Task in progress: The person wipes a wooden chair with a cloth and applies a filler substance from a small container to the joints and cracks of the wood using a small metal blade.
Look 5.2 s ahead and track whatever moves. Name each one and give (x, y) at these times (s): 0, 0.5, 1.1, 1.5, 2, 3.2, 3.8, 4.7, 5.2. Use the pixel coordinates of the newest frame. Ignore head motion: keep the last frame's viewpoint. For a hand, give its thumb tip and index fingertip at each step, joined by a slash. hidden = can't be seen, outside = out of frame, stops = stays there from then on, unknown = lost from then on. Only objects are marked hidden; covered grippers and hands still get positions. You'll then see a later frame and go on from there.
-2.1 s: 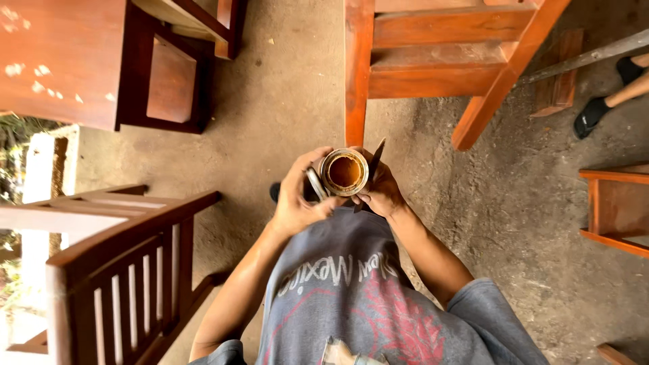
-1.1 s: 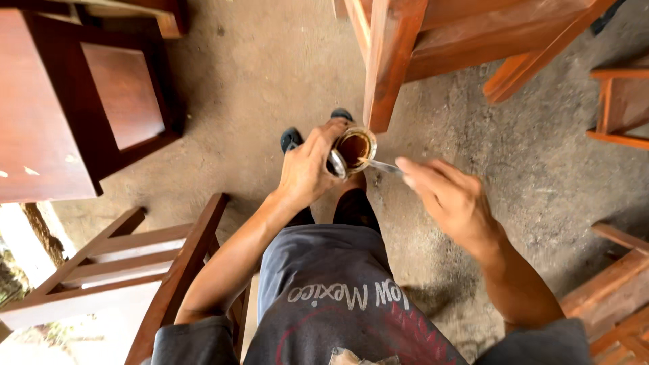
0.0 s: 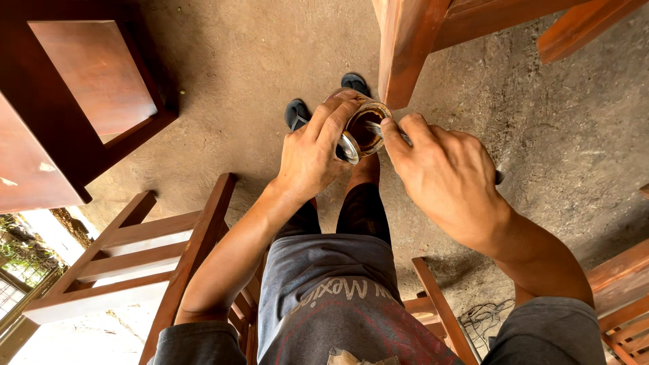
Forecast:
small metal filler tin with lid: (366, 128) (348, 124) (349, 129) (345, 135) (345, 132) (343, 132) (337, 130) (277, 262) (231, 255)
small metal knife blade: (398, 135) (413, 136) (428, 14) (440, 11) (452, 16) (448, 15) (447, 17) (334, 268) (255, 171)
left hand: (361, 152)/(351, 102) (347, 145)/(330, 98) (351, 153)/(333, 104) (346, 159)/(332, 111) (346, 156)/(331, 109) (343, 157)/(329, 108) (340, 154)/(317, 110) (308, 268)/(229, 265) (235, 350)/(146, 336)
right hand: (411, 148)/(394, 120) (419, 147)/(418, 128) (435, 29)/(433, 12) (429, 16)/(433, 3) (441, 20)/(441, 2) (436, 19)/outside (432, 19)/outside (386, 266)/(347, 269) (251, 185)/(259, 181)

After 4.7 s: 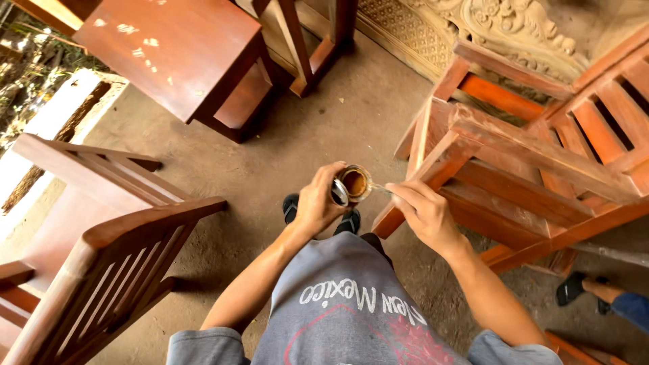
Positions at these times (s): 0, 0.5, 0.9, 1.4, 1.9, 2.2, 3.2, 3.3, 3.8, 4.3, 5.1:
small metal filler tin with lid: (353, 184) (314, 179) (261, 142) (197, 83) (178, 77) (187, 51) outside outside outside outside outside
small metal knife blade: (386, 190) (343, 166) (283, 131) (282, 65) (262, 98) (248, 70) outside outside outside outside outside
left hand: (354, 203)/(342, 166) (301, 202)/(290, 159) (260, 163)/(245, 121) (207, 92)/(186, 74) (187, 88)/(173, 64) (190, 66)/(176, 37) outside outside outside outside outside
right hand: (404, 202)/(396, 188) (341, 167)/(331, 176) (268, 132)/(268, 135) (278, 70)/(281, 63) (261, 102)/(266, 94) (242, 72)/(249, 72) outside outside outside outside outside

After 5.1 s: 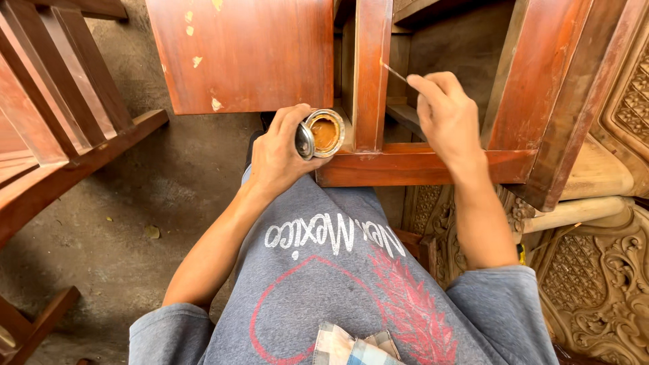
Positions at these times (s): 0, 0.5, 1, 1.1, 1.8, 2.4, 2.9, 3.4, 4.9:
small metal filler tin with lid: (323, 133) (307, 146) (307, 142) (305, 142) (301, 141) (299, 134) (292, 131) (298, 127) (297, 158)
small metal knife blade: (402, 77) (398, 73) (422, 85) (422, 94) (420, 95) (418, 91) (408, 104) (398, 83) (407, 70)
left hand: (328, 155)/(309, 110) (317, 166)/(291, 125) (315, 164)/(290, 120) (314, 164)/(288, 120) (310, 161)/(285, 119) (308, 155)/(285, 112) (300, 153)/(277, 108) (304, 148)/(283, 104) (309, 178)/(280, 141)
right hand: (416, 94)/(411, 80) (417, 99)/(405, 76) (424, 93)/(407, 77) (425, 102)/(408, 87) (423, 107)/(407, 92) (420, 99)/(406, 85) (410, 120)/(395, 99) (401, 108)/(391, 80) (433, 90)/(416, 80)

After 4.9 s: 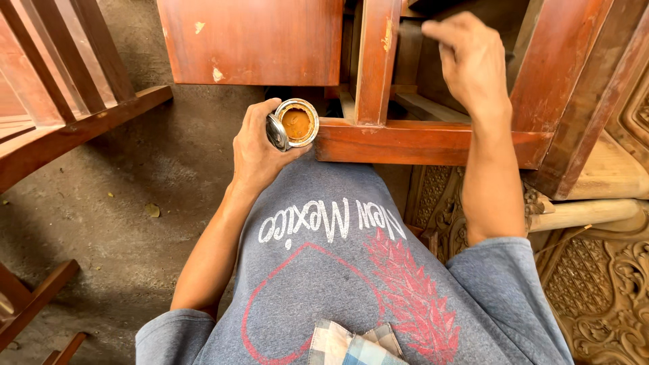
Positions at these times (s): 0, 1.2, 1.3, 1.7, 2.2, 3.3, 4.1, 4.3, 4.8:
small metal filler tin with lid: (295, 123) (166, 69) (178, 67) (211, 48) outside outside outside stops
small metal knife blade: (418, 29) (293, 113) (301, 105) (314, 103) (301, 59) (325, 48) (322, 41) (322, 45) (328, 30)
left hand: (307, 145)/(277, 101) (168, 99)/(153, 34) (175, 93)/(166, 27) (197, 76)/(209, 12) outside outside outside outside outside
right hand: (445, 53)/(426, 41) (292, 107)/(302, 100) (296, 104)/(305, 97) (307, 106)/(316, 101) (314, 56)/(333, 61) (335, 55)/(352, 65) (328, 46)/(345, 53) (331, 51)/(348, 59) (341, 36)/(355, 50)

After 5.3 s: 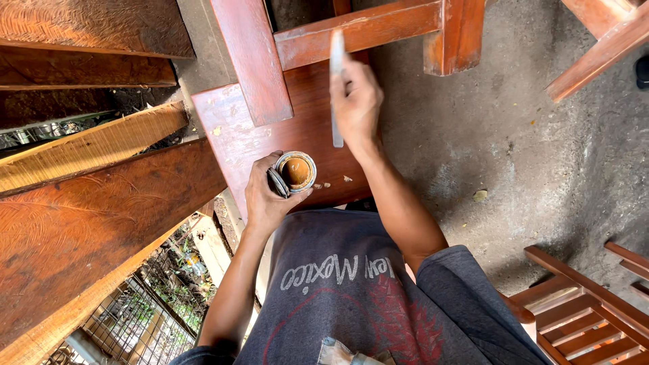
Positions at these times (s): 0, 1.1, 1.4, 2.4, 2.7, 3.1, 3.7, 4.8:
small metal filler tin with lid: (295, 171) (339, 169) (330, 164) (306, 164) (306, 165) (306, 163) (303, 164) (309, 167)
small metal knife blade: (337, 85) (384, 168) (390, 152) (422, 43) (429, 42) (429, 39) (421, 42) (383, 49)
left hand: (310, 189)/(279, 159) (346, 186)/(321, 152) (337, 184)/(311, 151) (317, 183)/(288, 148) (317, 183)/(287, 148) (317, 183)/(288, 149) (314, 182)/(285, 150) (320, 183)/(290, 151)
right hand: (338, 75)/(341, 55) (372, 170)/(369, 161) (393, 160)/(389, 143) (416, 56)/(428, 33) (423, 52)/(434, 30) (416, 55)/(431, 32) (410, 59)/(425, 36) (374, 65)/(384, 40)

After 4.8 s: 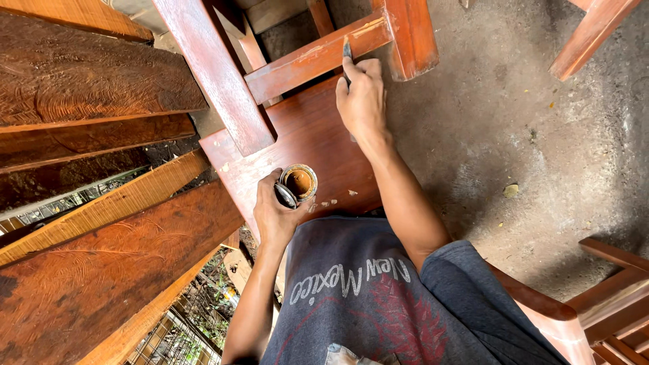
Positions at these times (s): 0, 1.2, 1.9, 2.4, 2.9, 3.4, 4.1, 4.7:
small metal knife blade: (348, 66) (370, 65) (378, 59) (369, 57) (372, 63) (369, 53) (359, 68) (346, 78)
right hand: (343, 81)/(347, 58) (373, 74)/(373, 57) (379, 63)/(381, 47) (374, 65)/(375, 48) (373, 75)/(379, 51) (373, 66)/(376, 62) (355, 67)/(364, 47) (339, 70)/(351, 50)

